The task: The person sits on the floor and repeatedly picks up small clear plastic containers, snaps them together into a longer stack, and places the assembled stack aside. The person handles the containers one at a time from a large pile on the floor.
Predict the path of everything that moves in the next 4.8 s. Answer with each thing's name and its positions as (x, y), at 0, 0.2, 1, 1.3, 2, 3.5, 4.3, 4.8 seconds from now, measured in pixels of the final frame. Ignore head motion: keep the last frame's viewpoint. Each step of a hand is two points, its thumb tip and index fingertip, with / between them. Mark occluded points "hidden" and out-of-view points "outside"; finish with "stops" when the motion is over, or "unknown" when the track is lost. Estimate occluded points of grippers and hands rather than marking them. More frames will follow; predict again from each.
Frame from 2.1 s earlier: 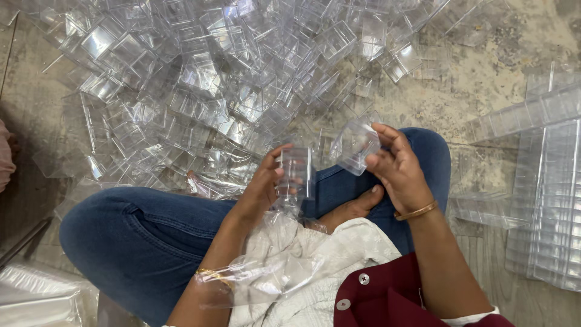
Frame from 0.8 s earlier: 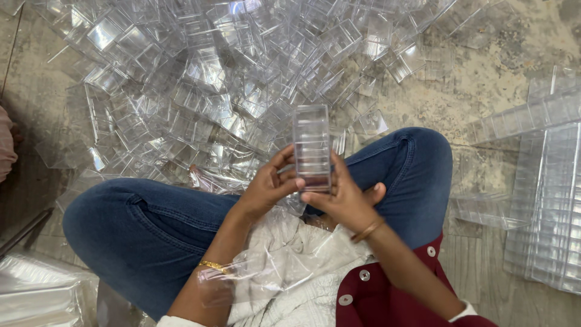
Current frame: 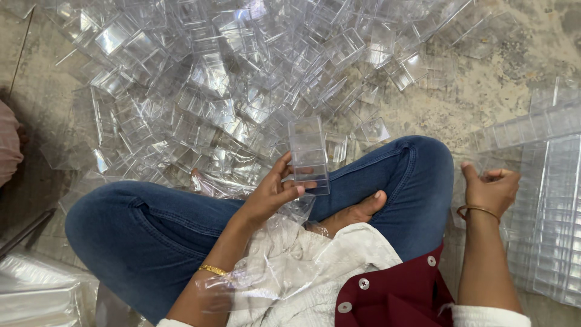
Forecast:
long stack of clear plastic containers: (309, 156) (305, 158) (298, 155) (302, 164) (321, 183) (311, 193) (302, 184) (301, 182)
small clear plastic container: (373, 133) (373, 133) (373, 133) (373, 133) (335, 131) hidden hidden hidden
small clear plastic container: (336, 149) (336, 149) (336, 149) (336, 149) hidden (339, 127) hidden hidden
left hand: (303, 189)/(293, 150) (300, 191)/(293, 152) (295, 190)/(288, 151) (297, 200)/(288, 146) (300, 218)/(306, 168) (312, 183)/(295, 146) (298, 184)/(288, 153) (296, 177)/(278, 139)
right hand: (463, 165)/(491, 172) (448, 184)/(472, 183) (453, 191)/(463, 175) (448, 138)/(456, 132) (348, 141)/(347, 124) (350, 144)/(354, 128) (309, 165)/(305, 136) (300, 180)/(303, 144)

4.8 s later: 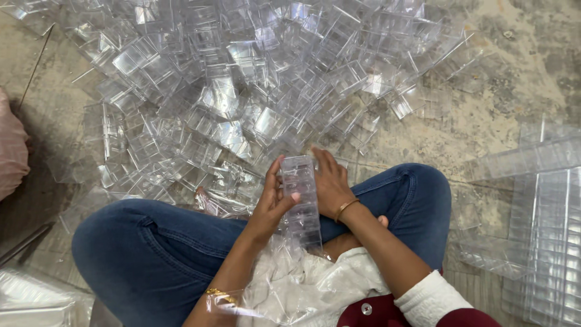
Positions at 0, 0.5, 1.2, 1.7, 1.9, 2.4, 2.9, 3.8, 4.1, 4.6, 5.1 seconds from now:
long stack of clear plastic containers: (301, 202) (312, 203) (332, 216) (330, 215) (332, 215) (342, 229) (359, 257) stops
short stack of clear plastic containers: hidden (353, 148) (363, 158) (452, 149) (435, 157) (426, 165) (403, 203) (406, 200) (487, 178) (451, 184) (458, 172)
small clear plastic container: hidden hidden hidden hidden hidden hidden hidden (374, 200) (352, 192) (363, 182) (347, 181)
left hand: (297, 197)/(281, 158) (310, 197)/(289, 159) (335, 222)/(329, 177) (332, 217)/(326, 176) (333, 217)/(328, 178) (353, 222)/(356, 199) (387, 223)/(372, 183) (377, 228)/(365, 185) (352, 211)/(339, 167) (345, 186)/(345, 168) (335, 179)/(338, 169)
right hand: (299, 199)/(303, 164) (338, 178)/(367, 122) (367, 173)/(386, 135) (438, 162)/(490, 130) (435, 172)/(452, 141) (431, 179)/(447, 145) (415, 220)/(422, 180) (411, 215)/(426, 174) (464, 191)/(527, 168) (440, 198)/(481, 157) (435, 189)/(497, 151)

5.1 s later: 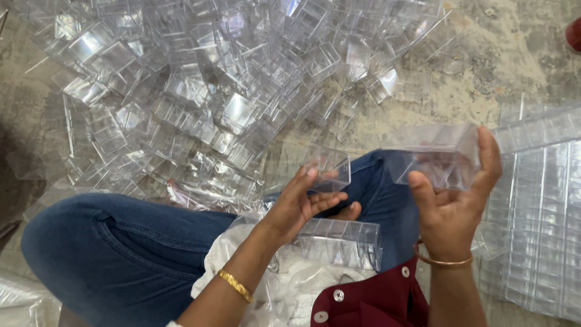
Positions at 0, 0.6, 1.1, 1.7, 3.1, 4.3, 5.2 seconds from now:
long stack of clear plastic containers: (336, 243) (336, 243) (336, 243) (336, 243) (336, 243) (336, 243) (358, 210)
short stack of clear plastic containers: (433, 156) (398, 191) (380, 203) (442, 177) (454, 177) (403, 182) (427, 207)
small clear plastic container: (328, 170) (324, 170) (327, 181) (320, 179) (307, 151) hidden hidden
left hand: (313, 168)/(320, 157) (289, 154)/(335, 170) (294, 163)/(325, 173) (294, 163)/(317, 170) (314, 164)/(314, 135) (359, 184)/(344, 129) (301, 236)/(314, 190)
right hand: (410, 175)/(473, 134) (431, 199)/(384, 171) (373, 235)/(380, 179) (415, 197)/(469, 152) (466, 193)/(455, 182) (388, 206)/(388, 161) (411, 222)/(411, 195)

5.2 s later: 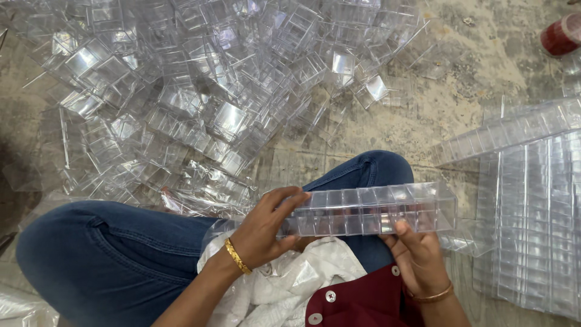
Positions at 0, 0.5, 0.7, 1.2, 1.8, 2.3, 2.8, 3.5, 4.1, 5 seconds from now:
long stack of clear plastic containers: (350, 213) (335, 190) (326, 197) (313, 209) (308, 210) (323, 213) (322, 213) (321, 199) (359, 267) (369, 256)
short stack of clear plastic containers: (418, 208) hidden hidden hidden hidden hidden hidden (422, 217) (427, 193) hidden
left hand: (296, 241)/(307, 194) (279, 196)/(248, 144) (248, 181)/(233, 150) (256, 178)/(231, 141) (289, 186)/(234, 143) (327, 204)/(266, 134) (325, 198)/(268, 131) (312, 228)/(304, 143) (342, 294)/(363, 216) (391, 222)/(386, 177)
right hand: (403, 223)/(403, 197) (377, 218)/(372, 198) (350, 238)/(362, 204) (379, 234)/(344, 213) (350, 282)/(337, 210) (354, 264)/(341, 210) (356, 262)/(341, 211) (432, 227)/(450, 179) (433, 199)/(467, 169) (418, 186)/(417, 179)

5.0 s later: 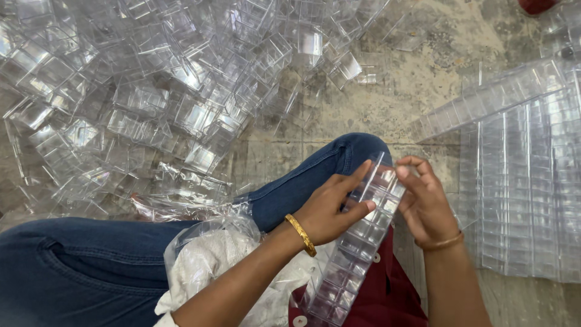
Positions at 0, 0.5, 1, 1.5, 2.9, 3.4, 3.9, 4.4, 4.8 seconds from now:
long stack of clear plastic containers: (354, 243) (343, 248) (336, 246) (336, 249) (303, 192) (305, 183) (298, 180) (277, 167) (346, 212)
small clear plastic container: (389, 174) (481, 173) (488, 218) (468, 224) hidden hidden hidden hidden hidden
left hand: (375, 206)/(368, 160) (356, 201)/(347, 161) (346, 197)/(336, 159) (345, 196)/(334, 157) (291, 181)/(253, 141) (315, 203)/(280, 170) (315, 203)/(273, 169) (301, 191)/(262, 160) (326, 261)/(330, 189)
right hand: (399, 166)/(399, 158) (491, 171)/(526, 159) (474, 219)/(505, 184) (450, 233)/(472, 198) (325, 265)/(346, 209) (328, 250)/(343, 199) (327, 248)/(339, 195) (332, 257)/(337, 200) (468, 138)/(465, 139)

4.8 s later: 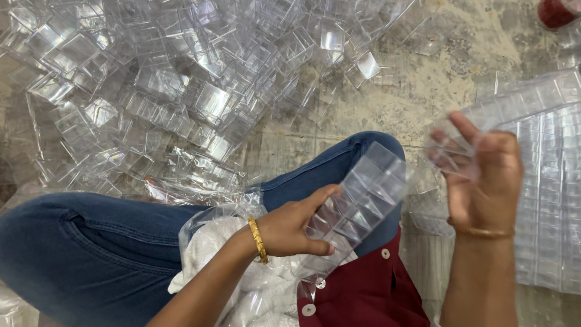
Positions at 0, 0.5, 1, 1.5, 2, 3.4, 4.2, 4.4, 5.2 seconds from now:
long stack of clear plastic containers: (354, 209) (363, 202) (326, 145) (264, 97) (288, 116) (293, 126) (316, 154) (316, 154) (325, 154)
small clear plastic container: hidden hidden (342, 226) (485, 219) (490, 230) hidden hidden hidden hidden
medium stack of clear plastic containers: (436, 216) (436, 216) (436, 216) (436, 216) (436, 216) (466, 183) (496, 183) (495, 183) (489, 181)
left hand: (332, 255)/(339, 186) (332, 247)/(339, 180) (331, 190)/(313, 146) (284, 160)/(259, 110) (299, 177)/(279, 126) (301, 184)/(283, 132) (312, 206)/(295, 152) (310, 205)/(294, 151) (317, 209)/(305, 153)
right hand: (484, 142)/(480, 143) (433, 154)/(413, 137) (345, 215)/(335, 188) (484, 209)/(492, 195) (466, 234)/(503, 208) (412, 178)/(427, 161) (501, 194)/(556, 185) (506, 189)/(559, 183) (504, 185)/(560, 184)

